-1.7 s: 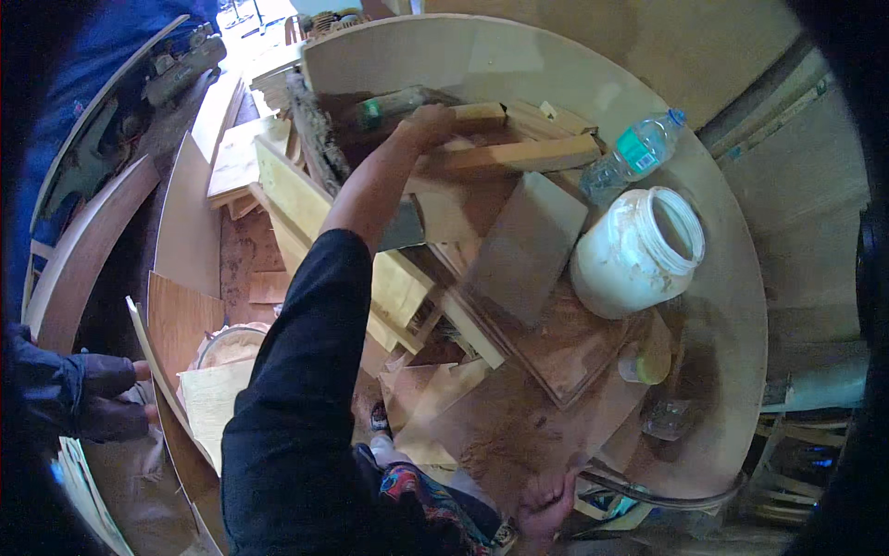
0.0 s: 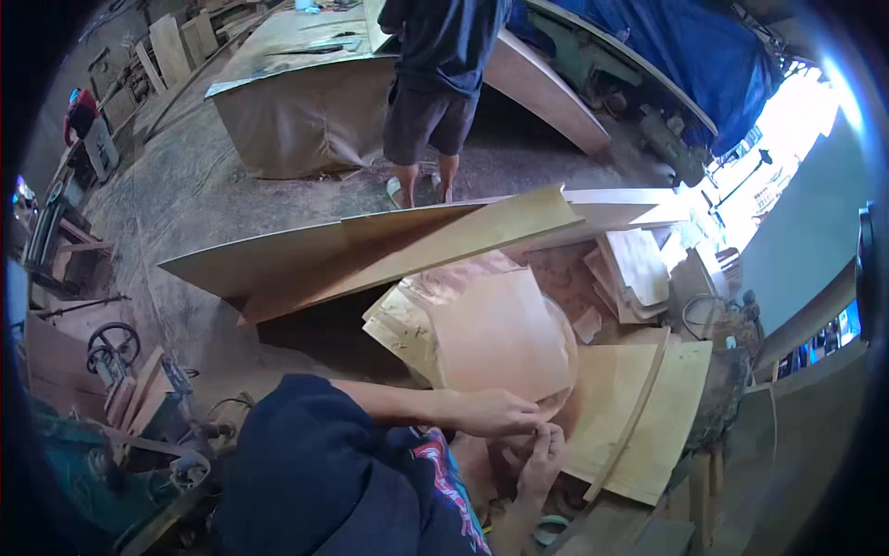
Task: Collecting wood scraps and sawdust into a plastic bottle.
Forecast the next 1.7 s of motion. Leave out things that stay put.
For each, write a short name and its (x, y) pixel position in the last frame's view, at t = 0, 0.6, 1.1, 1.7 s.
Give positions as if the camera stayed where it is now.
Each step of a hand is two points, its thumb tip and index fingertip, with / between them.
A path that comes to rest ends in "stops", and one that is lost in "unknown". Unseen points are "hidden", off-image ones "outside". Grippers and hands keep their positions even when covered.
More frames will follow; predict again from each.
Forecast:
small thin nail-like piece: hidden (491, 390) (400, 392) hidden
left hand: (521, 434)/(532, 430) (481, 393)/(499, 379) (389, 395)/(391, 394) (228, 342)/(214, 343)
right hand: (546, 429)/(533, 429) (517, 383)/(501, 389) (399, 369)/(399, 376) (283, 244)/(294, 261)

